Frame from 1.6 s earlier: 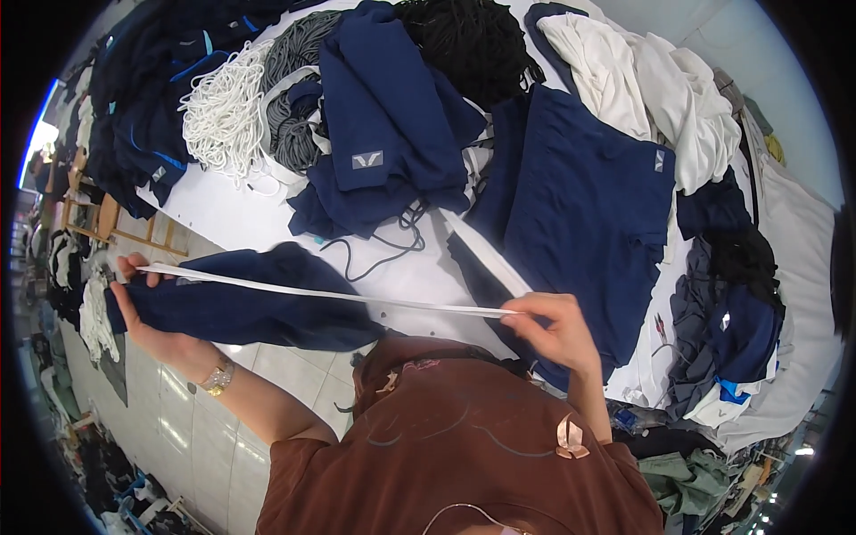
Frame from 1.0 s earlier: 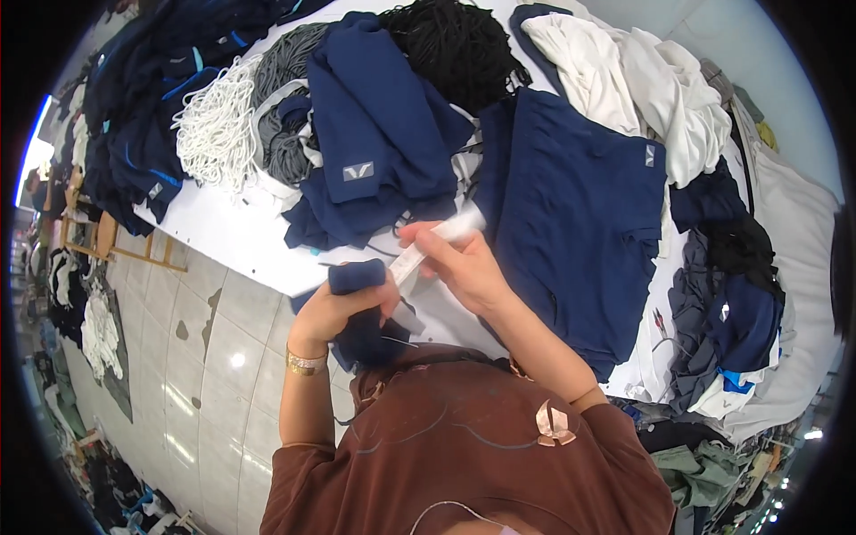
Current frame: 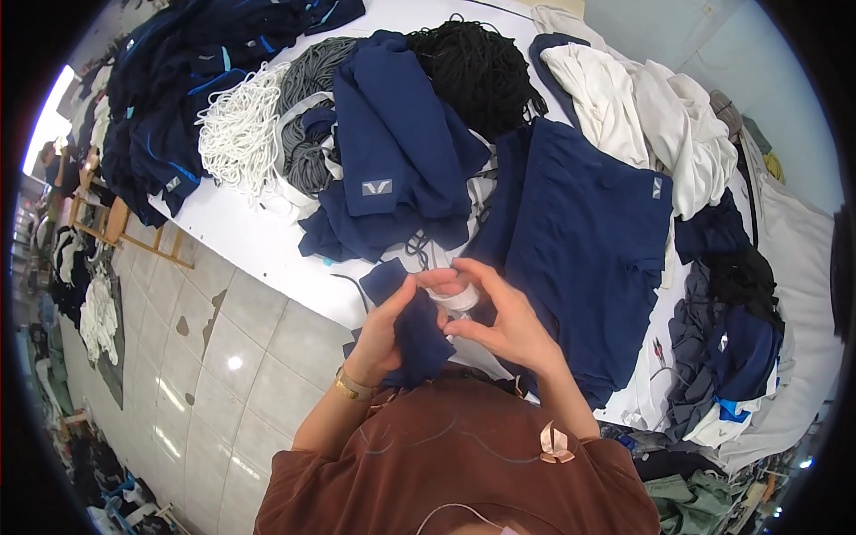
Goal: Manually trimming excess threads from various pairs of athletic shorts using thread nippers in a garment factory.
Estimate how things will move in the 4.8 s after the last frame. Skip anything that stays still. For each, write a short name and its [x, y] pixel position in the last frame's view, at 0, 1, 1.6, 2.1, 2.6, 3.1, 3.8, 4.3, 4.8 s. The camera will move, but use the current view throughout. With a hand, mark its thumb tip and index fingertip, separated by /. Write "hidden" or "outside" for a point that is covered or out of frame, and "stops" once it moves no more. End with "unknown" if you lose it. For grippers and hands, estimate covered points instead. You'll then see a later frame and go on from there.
navy shorts fabric bundle: [412, 328] [406, 311] [409, 315] [406, 315] [405, 314] [368, 331] [391, 335] [457, 368] [417, 340]
white fabric strip: [456, 297] [435, 278] [436, 289] [432, 295] [428, 299] [422, 331] [457, 298] [463, 362] [440, 318]
left hand: [407, 276]/[449, 273] [409, 266]/[414, 236] [412, 281]/[413, 232] [420, 284]/[421, 238] [421, 279]/[417, 238] [448, 327]/[460, 289] [483, 327]/[486, 291] [470, 376]/[485, 372] [457, 340]/[445, 333]
right hand: [451, 321]/[459, 270] [456, 302]/[461, 290] [447, 313]/[445, 303] [440, 323]/[427, 310] [436, 326]/[423, 314] [436, 330]/[417, 319] [499, 251]/[498, 244] [440, 339]/[428, 346] [454, 313]/[462, 312]

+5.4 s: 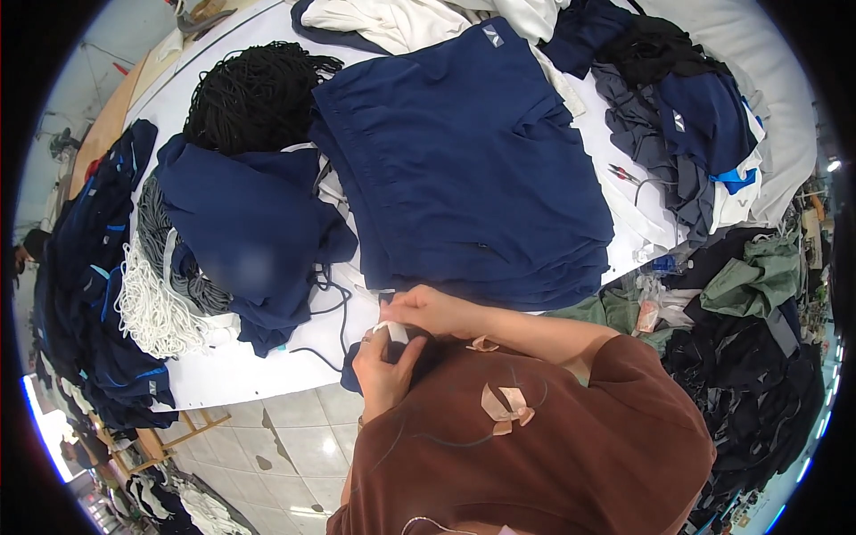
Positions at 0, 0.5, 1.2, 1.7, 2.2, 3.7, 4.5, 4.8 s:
white fabric strip: [393, 332] [386, 339] [356, 337] [333, 308] [342, 362] [345, 333] [357, 330] [367, 337]
left hand: [415, 341]/[395, 333] [344, 367]/[365, 369] [250, 362]/[270, 360] [334, 315]/[326, 304] [337, 323]/[329, 320] [346, 315]/[333, 325] [346, 308]/[330, 314] [352, 317]/[337, 315]
right hand: [383, 316]/[385, 333] [413, 300]/[434, 296] [393, 284]/[419, 300] [323, 326]/[340, 317] [329, 362]/[328, 344] [351, 286]/[350, 287] [357, 305]/[329, 287] [355, 307]/[341, 303]

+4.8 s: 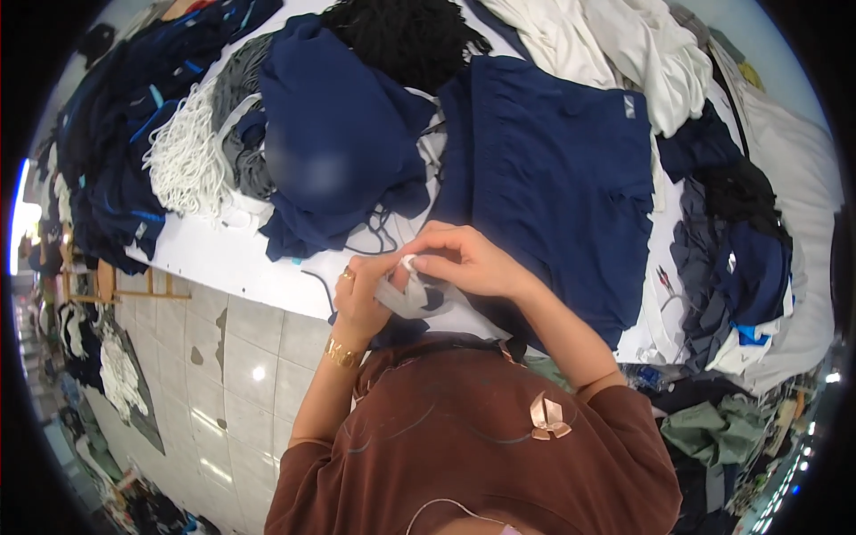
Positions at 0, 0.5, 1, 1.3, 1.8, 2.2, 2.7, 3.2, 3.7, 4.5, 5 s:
navy shorts fabric bundle: [399, 325] [399, 325] [399, 325] [399, 325] [399, 325] [399, 325] [399, 325] [399, 325] [399, 325] [399, 325] [380, 308]
white fabric strip: [408, 292] [378, 306] [398, 294] [410, 284] [407, 283] [418, 284] [405, 257] [410, 272] [406, 280] [451, 330] [445, 305]
red-handled thread nippers: [663, 278] [663, 278] [663, 278] [663, 281] [661, 285] [683, 284] [449, 236] [432, 259] [421, 274] [449, 266] [441, 296]
left hand: [401, 266]/[393, 256] [394, 284]/[381, 284] [404, 278]/[394, 282] [409, 276]/[401, 278] [400, 283]/[398, 274] [398, 292]/[396, 302] [406, 252]/[392, 261] [406, 262]/[398, 270] [399, 268]/[406, 273] [426, 325]/[428, 323] [398, 292]/[382, 277]
right hand: [418, 258]/[403, 247] [415, 284]/[421, 277] [518, 222]/[522, 213] [668, 268]/[679, 251] [658, 280]/[664, 280] [702, 272]/[696, 278] [460, 236]/[435, 215] [421, 316]/[422, 309] [426, 274]/[429, 300] [436, 276]/[440, 274] [438, 300]/[438, 281]

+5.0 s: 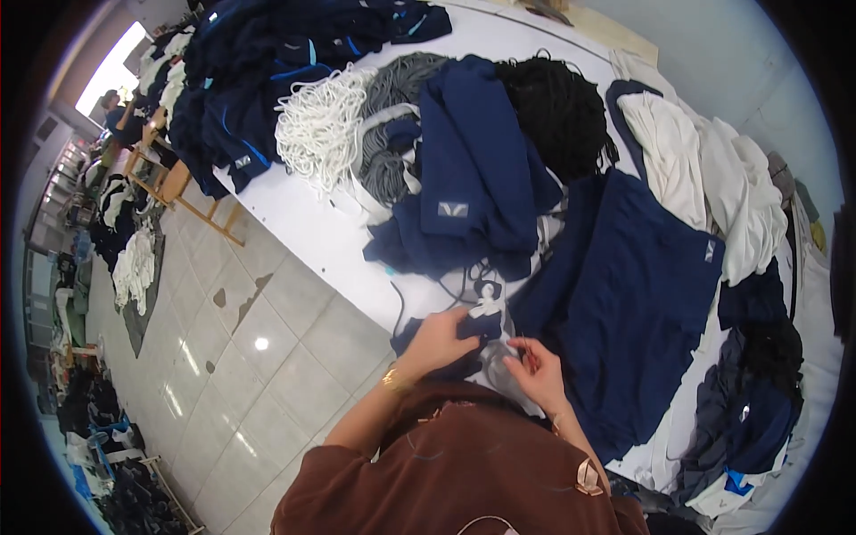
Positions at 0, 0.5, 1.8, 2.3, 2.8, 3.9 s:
navy shorts fabric bundle: [448, 345] [271, 192] [328, 160] stops
white fabric strip: [500, 368] [500, 357] [492, 351] [494, 351] [500, 359] hidden
red-handled thread nippers: [524, 357] [543, 353] [528, 343] [534, 347] [650, 373] [666, 436]
navy fabric panels: [408, 243] [408, 243] hidden [294, 61] hidden hidden
left hand: [475, 339]/[465, 320] [194, 95]/[200, 78] unknown
right hand: [506, 361]/[512, 345] [519, 354]/[524, 340] [511, 341]/[515, 328] [513, 345]/[518, 331] [640, 370]/[626, 355] [658, 437]/[670, 432]

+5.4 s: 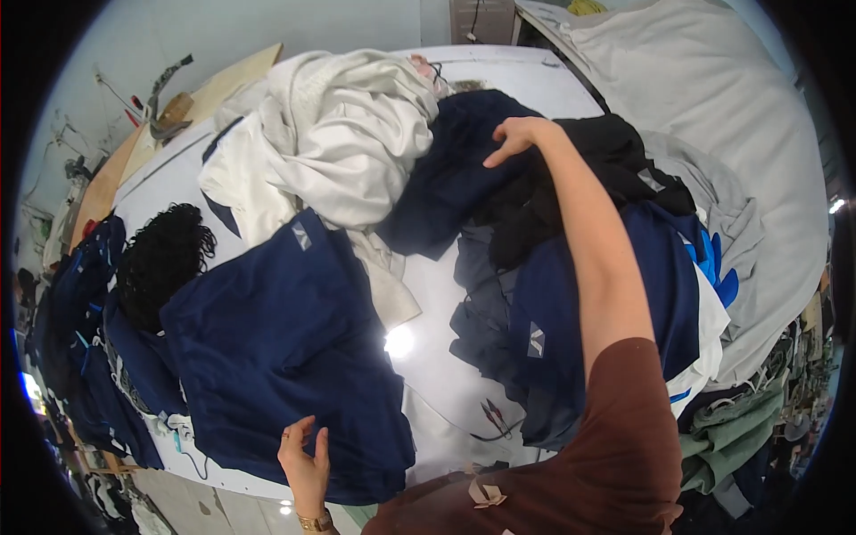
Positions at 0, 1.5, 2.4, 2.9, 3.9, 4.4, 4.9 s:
red-handled thread nippers: [495, 416] [495, 416] [495, 416] [495, 416] [495, 416] [495, 416] [487, 399]
navy shorts with white lining: [588, 301] [598, 307] [402, 287] [373, 317] [381, 345] [384, 350] [386, 350]
left hand: [323, 432]/[313, 423] [367, 446]/[360, 435] [320, 395]/[305, 381] [322, 384]/[311, 381] [330, 420]/[310, 388] [397, 432]/[402, 423] [380, 395]/[393, 401]
right hand: [491, 167]/[499, 138] [610, 227]/[618, 217] [510, 162]/[515, 150] [427, 291]/[419, 271] [438, 319]/[447, 313] [463, 380]/[468, 370] [486, 405]/[498, 392]

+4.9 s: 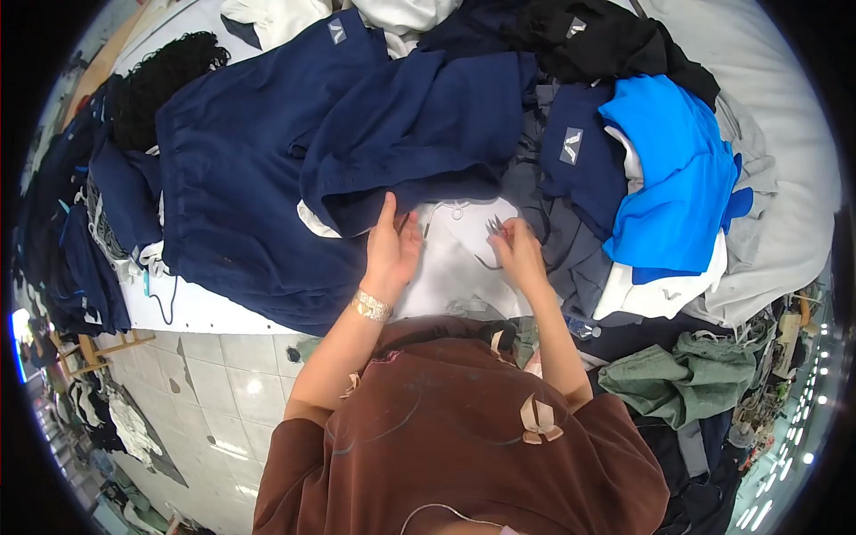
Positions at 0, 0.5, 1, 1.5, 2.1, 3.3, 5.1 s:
red-handled thread nippers: [498, 230] [438, 196] [425, 196] [428, 199] [450, 172] [522, 98] [487, 147]
navy shorts with white lining: [408, 140] [407, 137] [406, 137] [408, 136] [407, 137] [427, 145] [421, 141]
left hand: [388, 196]/[399, 207] [373, 190]/[398, 192] [380, 198]/[403, 202] [377, 199]/[399, 203] [391, 207]/[408, 213] [387, 180]/[355, 133] [440, 158]/[434, 148]
right hand: [494, 238]/[508, 227] [431, 211]/[444, 191] [428, 209]/[438, 191] [430, 214]/[440, 197] [434, 189]/[447, 164] [519, 105]/[493, 101] [462, 159]/[475, 149]

